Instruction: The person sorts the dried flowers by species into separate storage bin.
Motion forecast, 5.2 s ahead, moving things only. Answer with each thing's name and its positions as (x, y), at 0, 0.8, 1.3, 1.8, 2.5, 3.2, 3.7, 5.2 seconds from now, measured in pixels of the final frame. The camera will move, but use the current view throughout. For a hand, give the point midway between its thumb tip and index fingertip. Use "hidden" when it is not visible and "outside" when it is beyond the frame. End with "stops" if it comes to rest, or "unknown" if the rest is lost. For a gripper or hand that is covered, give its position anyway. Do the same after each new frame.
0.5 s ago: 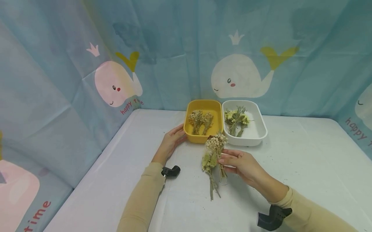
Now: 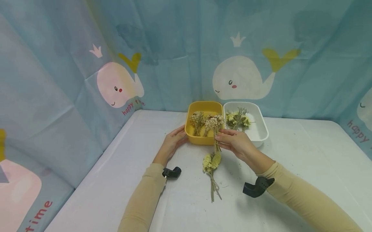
beige dried daisy bunch: (216, 129) (206, 116) (203, 117) (202, 119) stops
right hand: (216, 134) (204, 118) (201, 118) (199, 122) (199, 125) (207, 132) (212, 155) (206, 177)

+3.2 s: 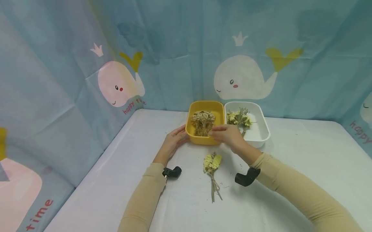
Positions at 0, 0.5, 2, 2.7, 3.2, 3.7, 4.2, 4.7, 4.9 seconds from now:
yellow dried flower bunch: (212, 169) (212, 169) (210, 169) (207, 169) (206, 168) (205, 168) (208, 163) (215, 152) (219, 145)
right hand: (208, 131) (212, 155) (206, 177) (204, 176) (203, 175) (202, 174) (206, 168) (213, 156) (218, 150)

